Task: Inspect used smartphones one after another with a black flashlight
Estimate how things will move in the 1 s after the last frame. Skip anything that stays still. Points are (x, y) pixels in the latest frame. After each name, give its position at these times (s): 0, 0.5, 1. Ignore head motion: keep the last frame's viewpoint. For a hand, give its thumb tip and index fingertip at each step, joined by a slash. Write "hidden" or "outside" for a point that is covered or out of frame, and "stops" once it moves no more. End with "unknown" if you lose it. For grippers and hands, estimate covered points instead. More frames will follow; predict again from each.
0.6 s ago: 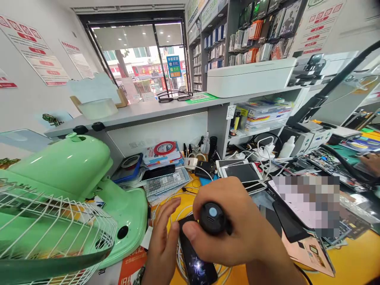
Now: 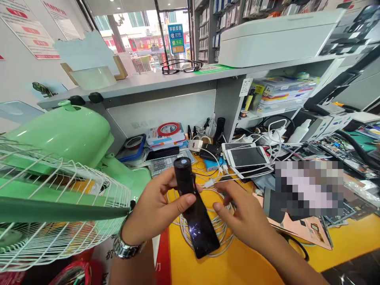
black flashlight: (186, 184) (205, 208) (207, 230)
left hand: (197, 196)/(196, 183) (205, 219)/(214, 203) (204, 232)/(212, 213)
right hand: (215, 201)/(214, 189) (202, 250)/(198, 230) (222, 230)/(219, 216)

